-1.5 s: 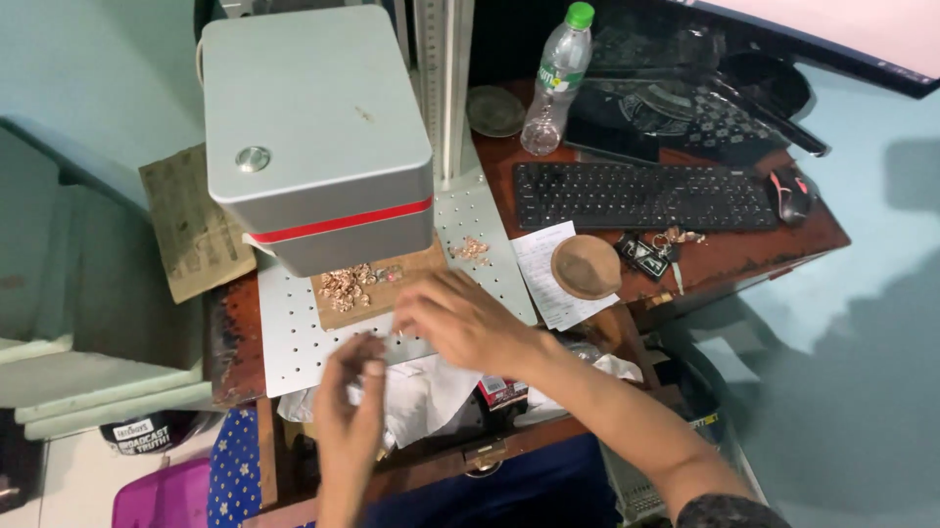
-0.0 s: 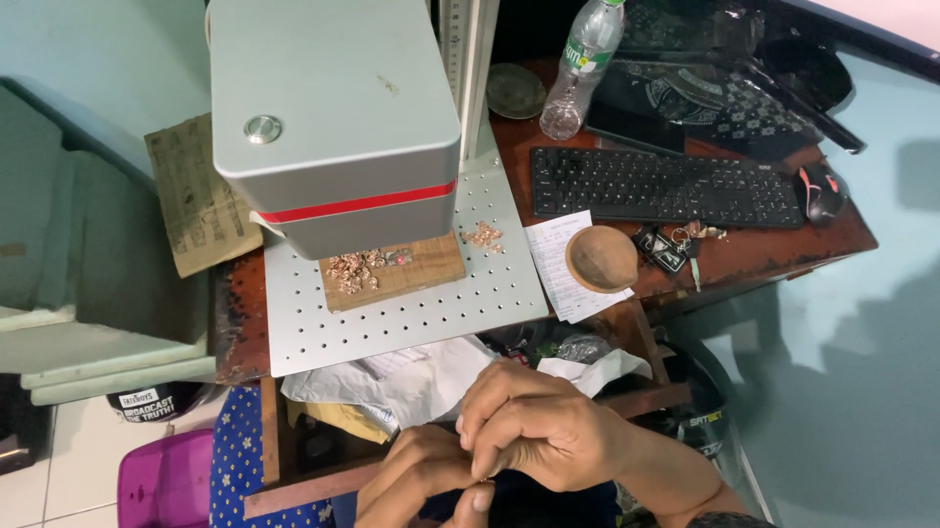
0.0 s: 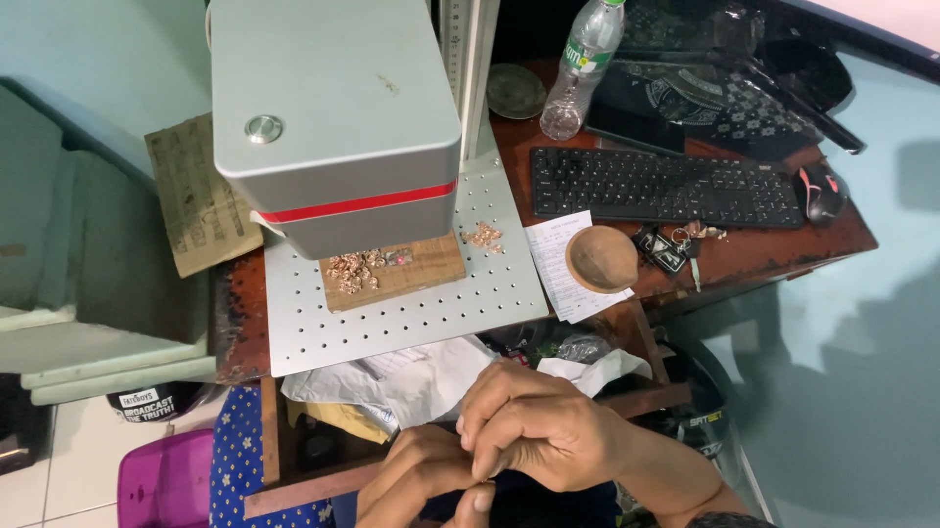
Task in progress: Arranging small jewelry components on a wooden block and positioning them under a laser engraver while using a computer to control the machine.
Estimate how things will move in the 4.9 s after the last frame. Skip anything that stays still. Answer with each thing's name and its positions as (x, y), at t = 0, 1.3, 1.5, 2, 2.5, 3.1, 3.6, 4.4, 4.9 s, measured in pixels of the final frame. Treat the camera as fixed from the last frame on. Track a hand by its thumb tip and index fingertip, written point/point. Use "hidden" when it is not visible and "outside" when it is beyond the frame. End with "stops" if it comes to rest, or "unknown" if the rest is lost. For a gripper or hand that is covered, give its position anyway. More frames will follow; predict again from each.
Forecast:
left hand: (492, 477)/(494, 476) (317, 258)/(316, 250) (319, 260)/(320, 252) (399, 287)/(386, 266) (385, 288)/(384, 282) (386, 288)/(388, 286) (384, 289)/(389, 291) (392, 283)/(402, 273) (392, 288)/(401, 290)
right hand: (488, 459)/(477, 465) (404, 268)/(397, 258) (382, 266)/(382, 257) (393, 272)/(385, 276) (392, 278)/(392, 289) (395, 282)/(392, 290) (394, 287)/(391, 291) (388, 286)/(385, 280) (390, 284)/(388, 280)

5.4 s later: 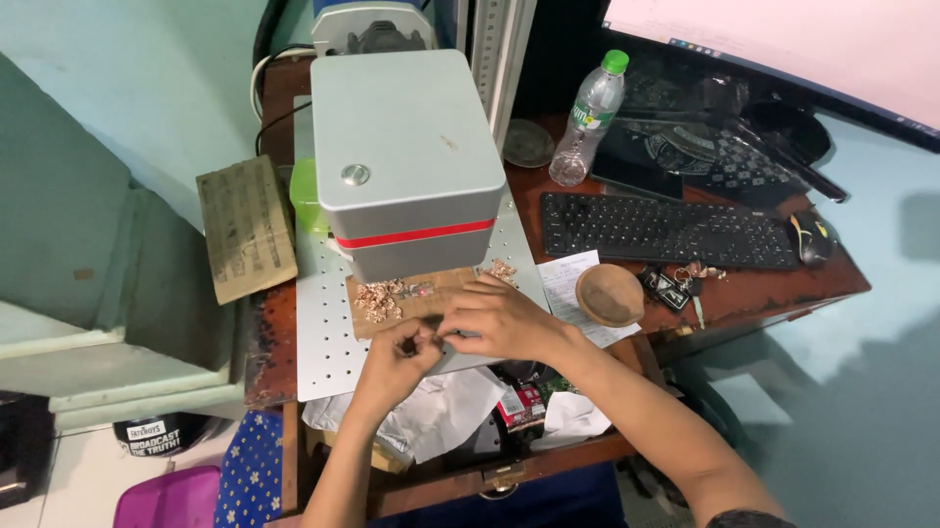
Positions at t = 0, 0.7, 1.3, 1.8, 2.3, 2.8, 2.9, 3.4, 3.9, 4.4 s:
small rose-gold jewelry piece: (438, 339) hidden hidden hidden hidden hidden hidden hidden hidden (423, 293)
left hand: (435, 345)/(435, 347) (380, 303)/(398, 319) (329, 301)/(358, 305) (322, 299)/(353, 304) (321, 299)/(352, 304) (321, 299)/(352, 304) (320, 300)/(352, 304) (319, 301)/(348, 304) (314, 304)/(339, 307) (354, 315)/(333, 298)
right hand: (444, 334)/(444, 331) (441, 300)/(429, 289) (431, 254)/(386, 256) (452, 246)/(411, 236) (449, 236)/(405, 244) (426, 226)/(391, 236) (423, 226)/(389, 236) (417, 227)/(394, 236) (424, 255)/(428, 261) (453, 286)/(450, 267)

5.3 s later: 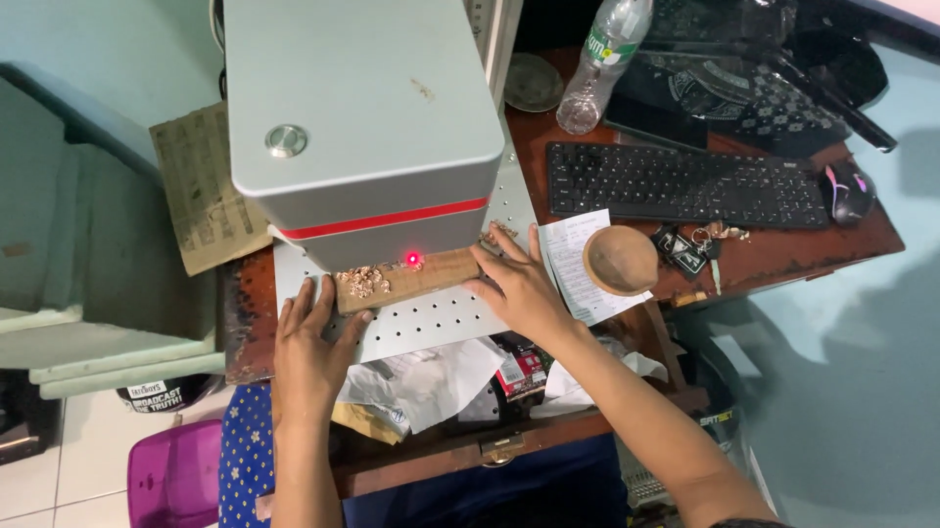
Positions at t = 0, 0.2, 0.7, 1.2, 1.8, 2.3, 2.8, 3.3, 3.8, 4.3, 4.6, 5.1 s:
small rose-gold jewelry piece: (413, 261) (413, 261) (413, 261) (413, 261) (413, 261) (413, 261) (413, 261) (413, 261) (413, 261) (405, 285) (400, 300) (391, 330)
left hand: (368, 316)/(328, 279) (369, 318)/(328, 281) (370, 319)/(329, 283) (371, 319)/(328, 281) (371, 318)/(327, 281) (371, 319)/(327, 280) (374, 318)/(329, 279) (372, 322)/(323, 276) (371, 325)/(317, 275) (376, 328)/(319, 273) (382, 330)/(324, 276) (393, 340)/(394, 332)
right hand: (460, 284)/(470, 247) (461, 284)/(471, 247) (463, 283)/(472, 244) (463, 284)/(471, 244) (463, 284)/(471, 242) (462, 284)/(468, 240) (462, 284)/(468, 240) (453, 282)/(454, 245) (448, 243)/(443, 230) (402, 298)/(391, 286) (390, 293)/(391, 292) (394, 337)/(396, 332)

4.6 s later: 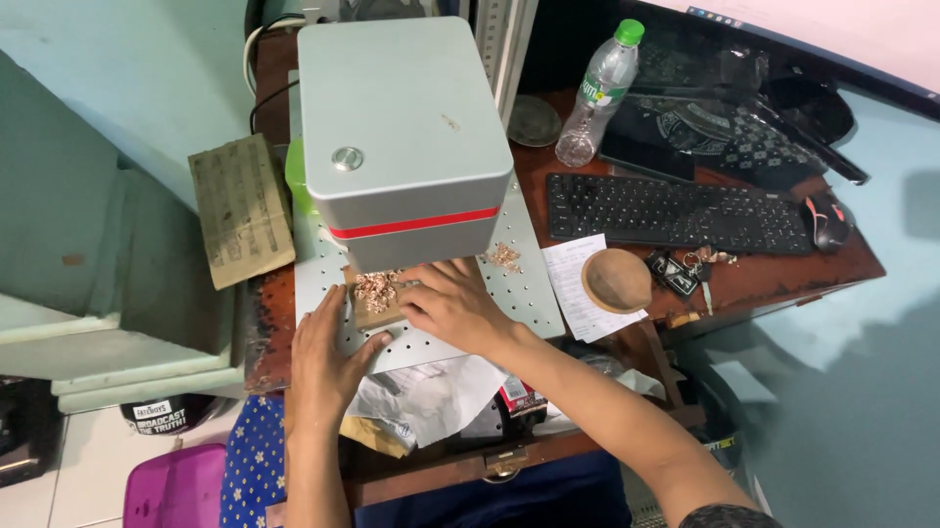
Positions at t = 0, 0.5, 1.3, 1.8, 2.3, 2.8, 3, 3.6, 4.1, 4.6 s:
small rose-gold jewelry piece: (413, 313) (403, 339) (418, 303) (426, 287) (428, 285) (427, 283) stops
left hand: (394, 340)/(343, 289) (406, 347)/(407, 338) (401, 335)/(404, 326) (373, 330)/(374, 316) (369, 328)/(370, 315) (368, 327)/(368, 314) stops
right hand: (403, 305)/(404, 304) (407, 343)/(409, 339) (426, 308)/(423, 307) (430, 293)/(427, 292) (418, 282)/(416, 282) (423, 276)/(420, 277) (425, 279)/(422, 280) (416, 286)/(422, 281) (426, 280)/(430, 272) (409, 281)/(413, 270)

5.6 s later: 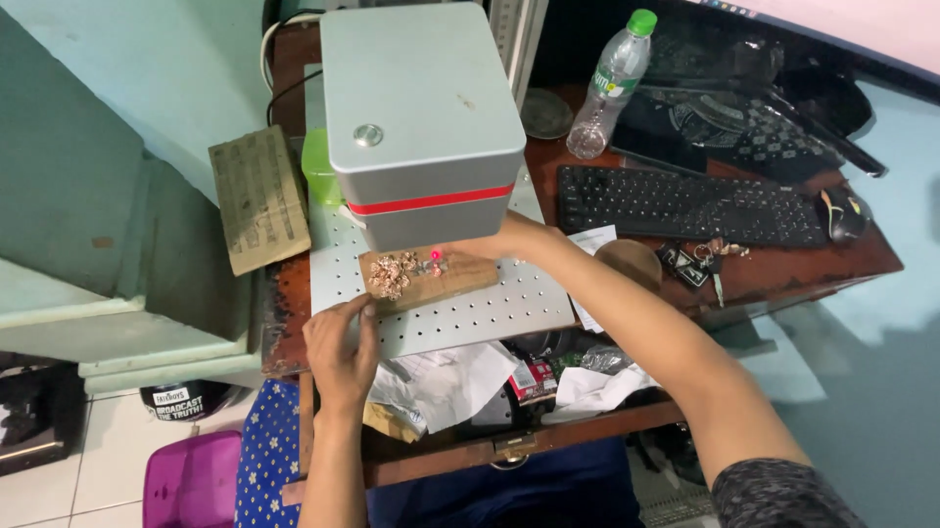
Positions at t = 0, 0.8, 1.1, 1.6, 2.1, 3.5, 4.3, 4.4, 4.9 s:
small rose-gold jewelry piece: (436, 264) (436, 264) (436, 264) (436, 264) (436, 264) (436, 264) (450, 283) (458, 309) (497, 404)
left hand: (369, 311)/(369, 298) (395, 315)/(360, 280) (393, 311)/(359, 280) (395, 310)/(360, 279) (395, 310)/(361, 280) (399, 311)/(359, 279) (355, 314)/(341, 279) (388, 327)/(385, 303) (495, 411)/(496, 398)
right hand: (431, 250)/(433, 232) (494, 296)/(490, 271) (493, 297)/(490, 275) (493, 297)/(494, 272) (495, 296)/(494, 271) (485, 265)/(480, 250) (456, 284)/(454, 278) (460, 307)/(461, 301) (503, 390)/(493, 389)

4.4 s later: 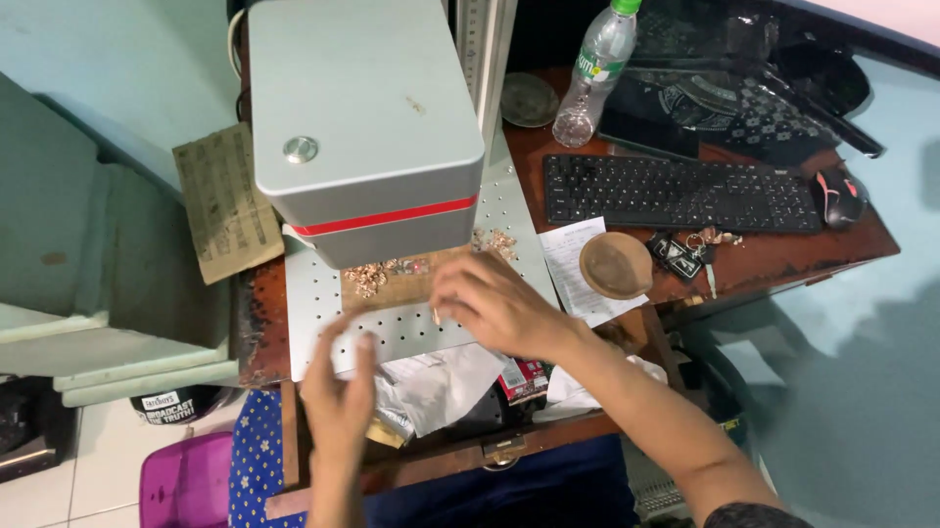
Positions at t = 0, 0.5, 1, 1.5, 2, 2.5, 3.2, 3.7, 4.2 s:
small rose-gold jewelry piece: (436, 315) (471, 427) (481, 459) (471, 398) (507, 250) hidden hidden hidden hidden
left hand: (362, 338)/(359, 312) (469, 435)/(471, 418) (480, 471)/(483, 456) (436, 411)/(439, 403) (377, 306)/(363, 280) (383, 308)/(374, 288) (372, 302)/(356, 279) (402, 314)/(401, 308) (402, 316)/(402, 319)
right hand: (439, 312)/(440, 306) (477, 413)/(467, 411) (488, 441)/(476, 445) (479, 381)/(471, 381) (505, 237)/(503, 234) (435, 282)/(425, 275) (389, 296)/(388, 293) (401, 304)/(401, 306) (405, 314)/(400, 313)

